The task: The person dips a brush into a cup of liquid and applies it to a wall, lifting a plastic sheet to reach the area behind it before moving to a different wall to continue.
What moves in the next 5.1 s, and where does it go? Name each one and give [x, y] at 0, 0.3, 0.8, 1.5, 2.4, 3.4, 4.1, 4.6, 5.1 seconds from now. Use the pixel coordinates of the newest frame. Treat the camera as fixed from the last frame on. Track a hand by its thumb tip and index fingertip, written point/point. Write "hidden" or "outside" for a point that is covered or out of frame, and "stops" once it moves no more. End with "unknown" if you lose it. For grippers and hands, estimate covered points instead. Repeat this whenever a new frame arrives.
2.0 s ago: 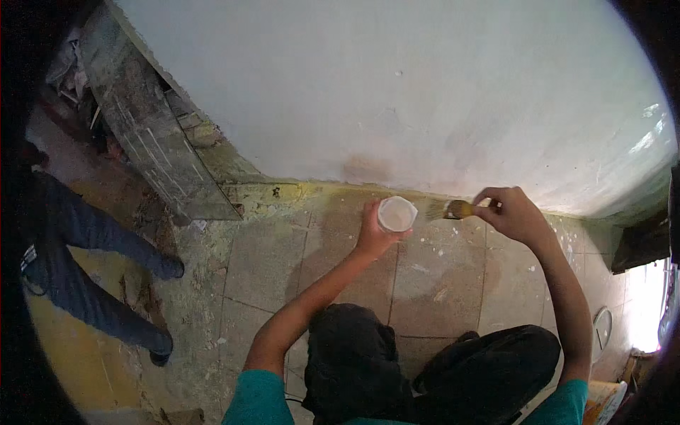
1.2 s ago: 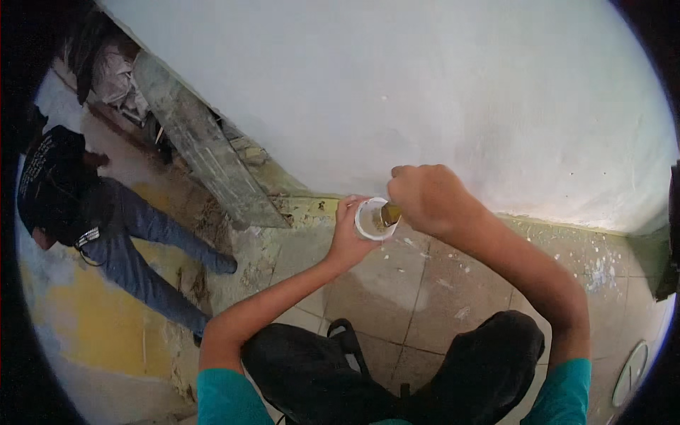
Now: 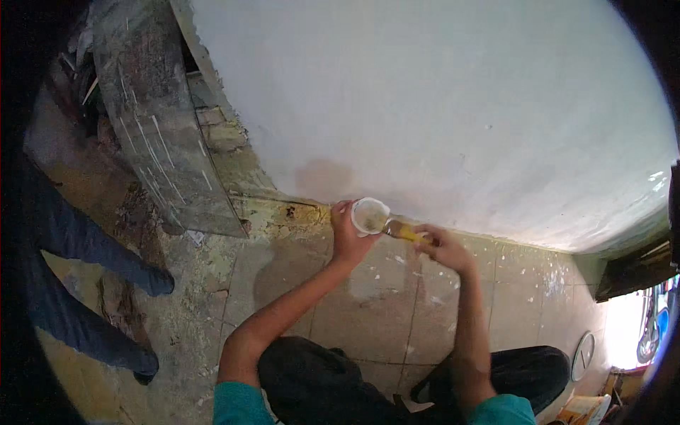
white plastic cup: [370, 216] [344, 223] [319, 227] [320, 229] [325, 228] [329, 230] [338, 224] [343, 222] [346, 223]
paintbrush with yellow handle: [398, 228] [392, 243] [406, 199] [395, 203] [413, 189] [387, 211] [455, 220] [444, 250] [460, 226]
left hand: [380, 229]/[361, 199] [359, 235]/[336, 208] [335, 237]/[307, 213] [335, 240]/[306, 213] [342, 239]/[315, 213] [344, 242]/[316, 214] [353, 236]/[329, 208] [358, 233]/[332, 207] [361, 235]/[338, 207]
right hand: [413, 241]/[412, 231] [397, 254]/[389, 251] [408, 215]/[405, 206] [398, 217]/[394, 212] [413, 208]/[409, 198] [392, 222]/[388, 221] [461, 230]/[458, 230] [447, 252]/[443, 254] [463, 236]/[452, 245]

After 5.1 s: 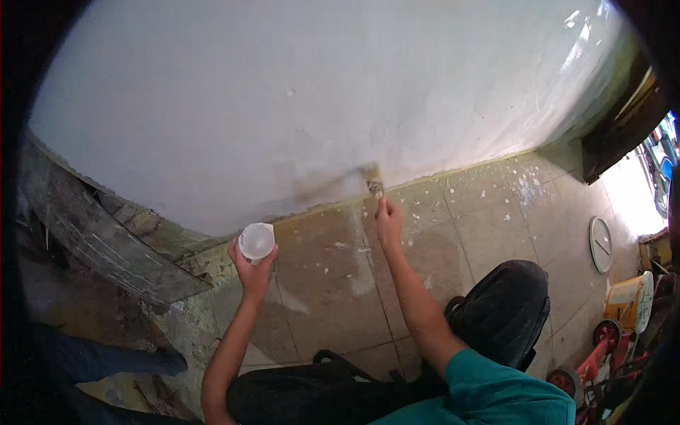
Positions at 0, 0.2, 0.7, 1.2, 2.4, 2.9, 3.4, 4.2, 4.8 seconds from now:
white plastic cup: [256, 241] [252, 244] [251, 241] [251, 238] [250, 239] [255, 238] [253, 238] [260, 238] [352, 208]
paintbrush with yellow handle: [376, 187] [368, 211] [378, 189] [389, 161] [410, 159] [400, 189] [403, 201] [406, 187] [417, 171]
left hand: [272, 246]/[244, 231] [269, 248]/[241, 234] [272, 243]/[243, 228] [268, 244]/[239, 230] [269, 242]/[242, 228] [273, 243]/[242, 227] [273, 241]/[243, 228] [278, 244]/[248, 226] [367, 221]/[335, 189]
right hand: [383, 195]/[379, 208] [374, 209]/[374, 213] [389, 196]/[387, 200] [398, 174]/[390, 185] [416, 174]/[409, 175] [405, 192]/[406, 196] [410, 198]/[412, 202] [413, 192]/[410, 195] [420, 184]/[427, 173]

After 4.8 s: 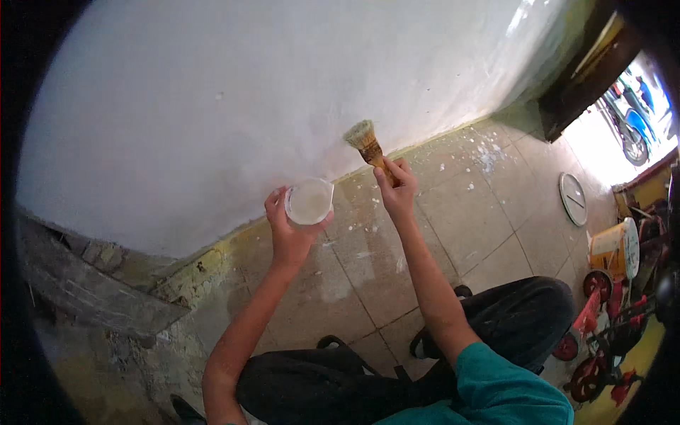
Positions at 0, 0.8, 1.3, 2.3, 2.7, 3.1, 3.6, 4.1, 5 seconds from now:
white plastic cup: [309, 202] [277, 207] [282, 195] [311, 196] [308, 178] [320, 170] [333, 171] [341, 175] [337, 178]
paintbrush with yellow handle: [372, 153] [365, 161] [371, 177] [371, 154] [341, 102] [374, 107] [380, 149] [369, 155] [361, 164]
left hand: [326, 213]/[289, 185] [296, 215]/[259, 190] [305, 201]/[259, 168] [328, 209]/[305, 174] [331, 190]/[297, 162] [341, 181]/[303, 150] [354, 184]/[321, 151] [358, 190]/[329, 150] [356, 191]/[325, 152]
right hand: [376, 166]/[382, 153] [372, 166]/[376, 164] [377, 180]/[377, 184] [383, 160]/[383, 161] [374, 98]/[369, 99] [418, 97]/[404, 91] [414, 127]/[406, 122] [385, 154]/[384, 128] [373, 155]/[357, 132]

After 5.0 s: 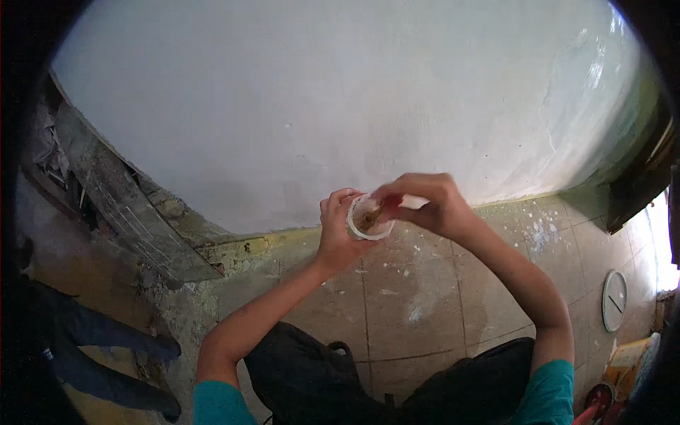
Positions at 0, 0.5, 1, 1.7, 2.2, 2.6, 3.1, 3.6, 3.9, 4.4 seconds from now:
white plastic cup: [370, 218] [357, 209] [360, 209] [358, 211] [353, 204] [346, 197] [342, 206] [343, 206] [333, 208] [331, 207]
paintbrush with yellow handle: [377, 214] [391, 206] [393, 208] [390, 211] [394, 199] [423, 213] [435, 220] [431, 218] [431, 226] [472, 204]
left hand: [383, 233]/[366, 193] [374, 224]/[353, 193] [373, 225]/[353, 191] [373, 226]/[351, 193] [370, 218]/[345, 189] [364, 207]/[338, 184] [359, 218]/[336, 191] [358, 216]/[337, 190] [346, 218]/[327, 193] [344, 216]/[325, 191]
right hand: [391, 209]/[380, 187] [427, 196]/[425, 188] [423, 206]/[415, 203] [421, 208]/[410, 204] [423, 196]/[415, 197] [440, 213]/[436, 222] [443, 224]/[443, 233] [440, 228]/[439, 230] [436, 232]/[435, 238] [471, 215]/[466, 216]

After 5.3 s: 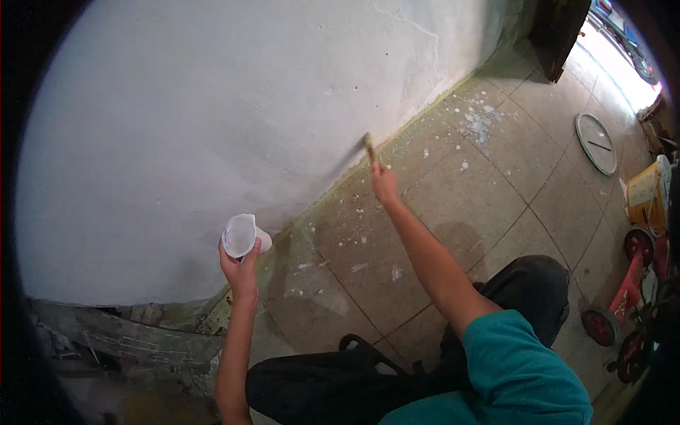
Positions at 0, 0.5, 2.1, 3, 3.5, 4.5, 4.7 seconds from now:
paintbrush with yellow handle: [372, 152] [392, 145] [344, 183] [330, 199] [303, 244] [341, 181] [394, 135]
left hand: [256, 238]/[232, 224] [253, 238]/[228, 225] [243, 241]/[221, 230] [247, 241]/[223, 228] stops
right hand: [375, 162]/[375, 166] [391, 153]/[392, 156] [350, 192]/[353, 192] [333, 214]/[336, 211] [312, 238]/[318, 237] [348, 188]/[350, 179] [392, 149]/[397, 141]

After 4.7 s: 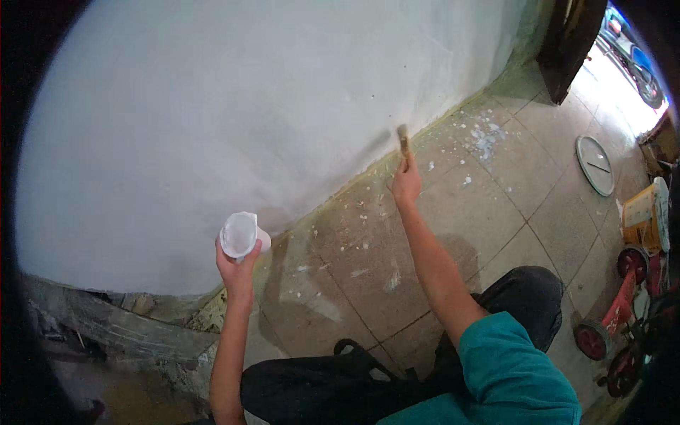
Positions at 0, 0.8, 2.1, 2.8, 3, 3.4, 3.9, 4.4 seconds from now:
white plastic cup: [242, 236] [247, 235] [256, 231] [251, 235] [254, 232] [252, 233] [229, 238] [231, 241]
paintbrush with yellow handle: [405, 146] [403, 147] [337, 125] [321, 200] [290, 165] [278, 167] [263, 182] [270, 202]
left hand: [257, 239]/[233, 222] [261, 238]/[237, 222] [271, 238]/[244, 223] [275, 237]/[242, 220] [272, 239]/[239, 222] [270, 238]/[238, 222] [250, 243]/[217, 227] [251, 245]/[218, 229]
right hand: [402, 159]/[407, 152] [407, 158]/[408, 152] [357, 130]/[348, 136] [329, 202]/[331, 207] [300, 173]/[296, 174] [296, 182]/[294, 183] [284, 184]/[293, 179] [287, 203]/[296, 197]

